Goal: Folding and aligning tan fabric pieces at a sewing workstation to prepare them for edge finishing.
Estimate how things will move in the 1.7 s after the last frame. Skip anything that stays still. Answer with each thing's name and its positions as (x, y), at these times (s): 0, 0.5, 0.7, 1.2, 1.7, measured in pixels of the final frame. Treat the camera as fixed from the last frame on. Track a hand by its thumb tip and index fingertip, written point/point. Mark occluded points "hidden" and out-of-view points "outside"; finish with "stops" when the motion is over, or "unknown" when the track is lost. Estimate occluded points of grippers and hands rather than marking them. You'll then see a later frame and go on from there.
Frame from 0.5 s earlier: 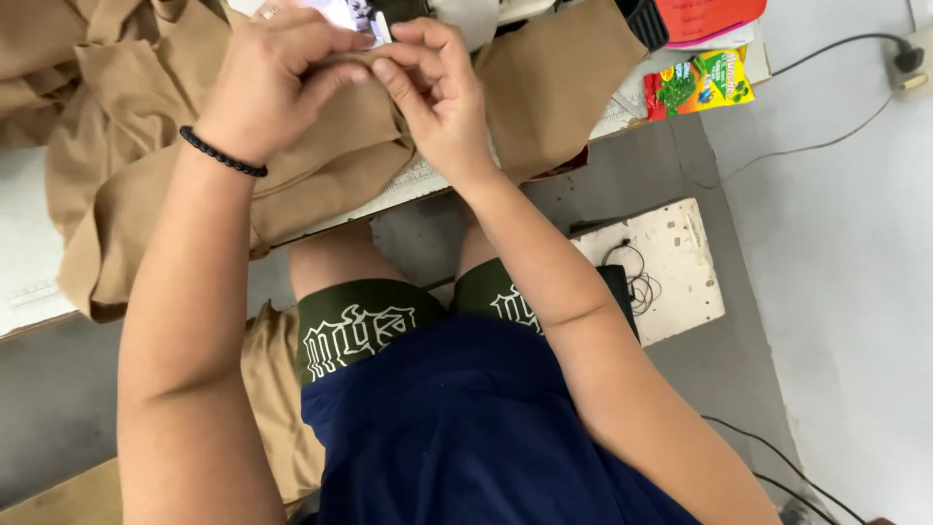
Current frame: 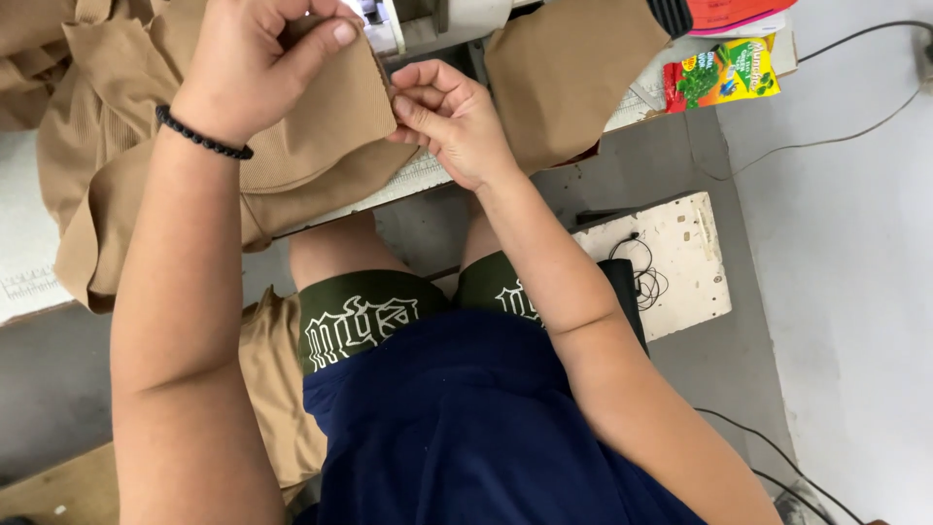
tan ribbed fabric piece: (321, 120) (315, 121) (313, 122) (251, 119) (245, 116)
left hand: (349, 25)/(354, 34) (340, 2)/(291, 47) unknown
right hand: (396, 104)/(396, 85) (387, 111)/(382, 103) (385, 102)/(385, 98) (403, 137)/(410, 117) (402, 79)/(439, 68)

